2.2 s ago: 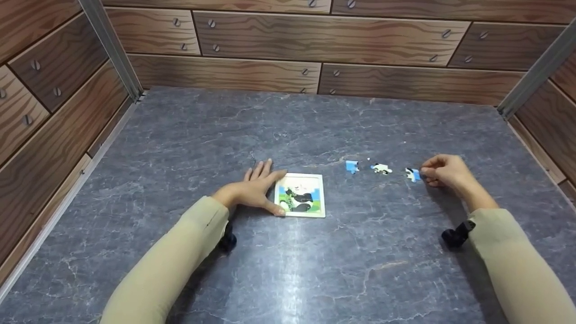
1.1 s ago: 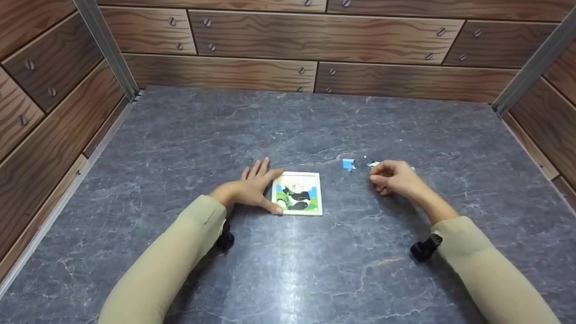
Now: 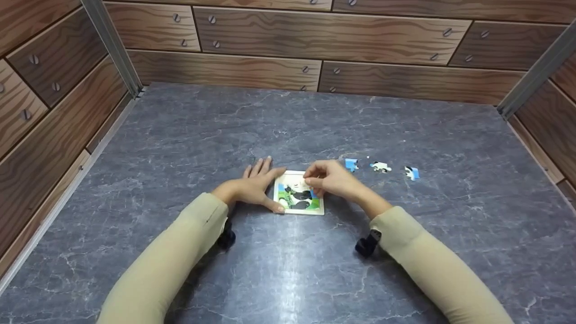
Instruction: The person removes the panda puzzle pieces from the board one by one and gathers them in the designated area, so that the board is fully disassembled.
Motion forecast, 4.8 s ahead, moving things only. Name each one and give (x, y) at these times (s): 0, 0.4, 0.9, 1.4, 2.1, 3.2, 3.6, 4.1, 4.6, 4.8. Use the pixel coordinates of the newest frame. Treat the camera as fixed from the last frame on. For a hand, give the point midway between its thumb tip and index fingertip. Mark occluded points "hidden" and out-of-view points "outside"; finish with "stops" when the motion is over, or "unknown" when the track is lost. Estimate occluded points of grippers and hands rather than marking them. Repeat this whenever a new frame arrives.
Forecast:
blue, green and black puzzle piece: (284, 189) (284, 189) (284, 189) (284, 189) (284, 189) (286, 190) (286, 190) (294, 187) (328, 186) (341, 187)
right hand: (313, 185) (301, 187) (296, 189) (297, 191) (297, 190) (299, 191) (299, 192) (307, 189) (339, 188) (352, 189)

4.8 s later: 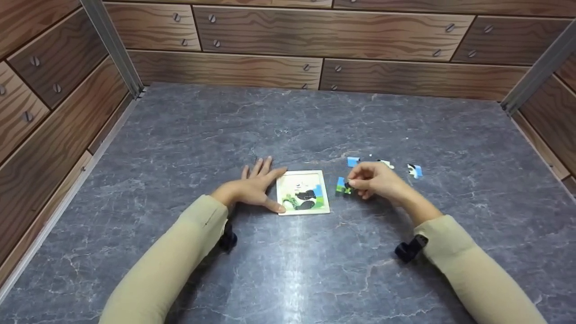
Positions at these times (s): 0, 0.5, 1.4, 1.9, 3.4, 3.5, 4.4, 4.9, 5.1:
blue, green and black puzzle piece: (344, 185) (357, 189) (357, 189) hidden (362, 188) stops
right hand: (354, 187) (368, 189) (362, 188) (333, 189) (310, 184) stops

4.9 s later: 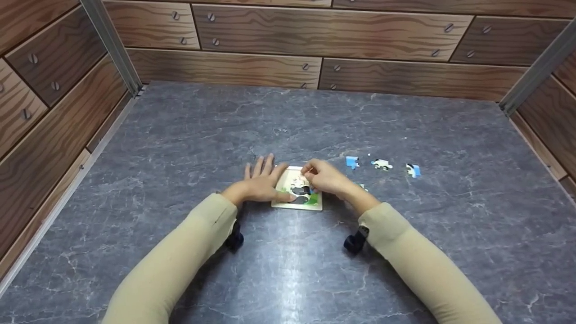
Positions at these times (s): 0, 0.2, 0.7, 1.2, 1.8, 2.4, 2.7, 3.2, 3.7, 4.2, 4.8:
black and white puzzle piece: (298, 186) (298, 187) (299, 187) (298, 187) (298, 185) (308, 185) (326, 183) (362, 182) (387, 186) stops
right hand: (311, 180) (312, 182) (311, 184) (312, 185) (311, 185) (321, 185) (338, 183) (373, 183) (398, 188) (402, 185) (391, 186)

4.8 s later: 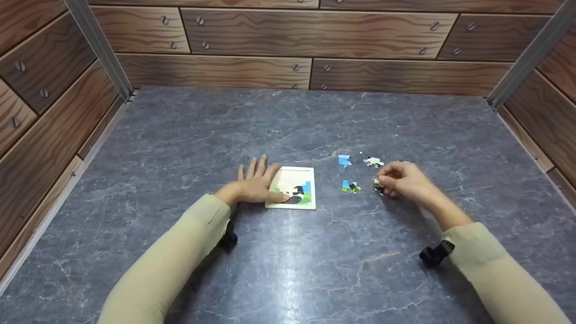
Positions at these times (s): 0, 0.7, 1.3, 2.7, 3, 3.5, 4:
right hand: (383, 183) (332, 187) (316, 185) stops

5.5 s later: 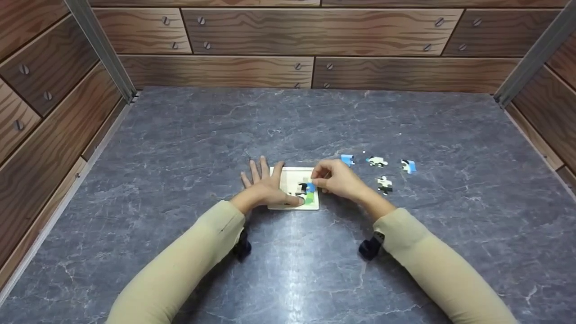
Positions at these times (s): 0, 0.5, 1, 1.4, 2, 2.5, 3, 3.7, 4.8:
blue, black and white puzzle piece: (307, 185) (330, 180) (374, 182) (405, 180) (417, 187) stops
left hand: (300, 184) (300, 184) (294, 181) (289, 187) (285, 190) unknown
right hand: (320, 185) (343, 181) (385, 183) (415, 183) (427, 187) (428, 183) (401, 187) (356, 191) (302, 190)

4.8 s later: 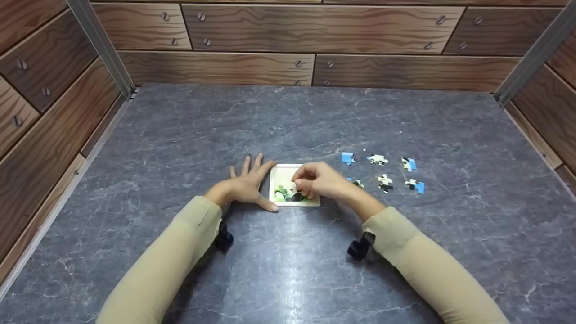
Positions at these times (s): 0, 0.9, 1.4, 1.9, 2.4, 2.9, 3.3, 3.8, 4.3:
green corner puzzle piece: (282, 194) (281, 195) (282, 195) (281, 194) (281, 193) (281, 194) (292, 196) (315, 196) (346, 201)
right hand: (303, 187) (292, 191) (291, 191) (292, 190) (291, 189) (292, 193) (304, 193) (330, 193) (357, 199)

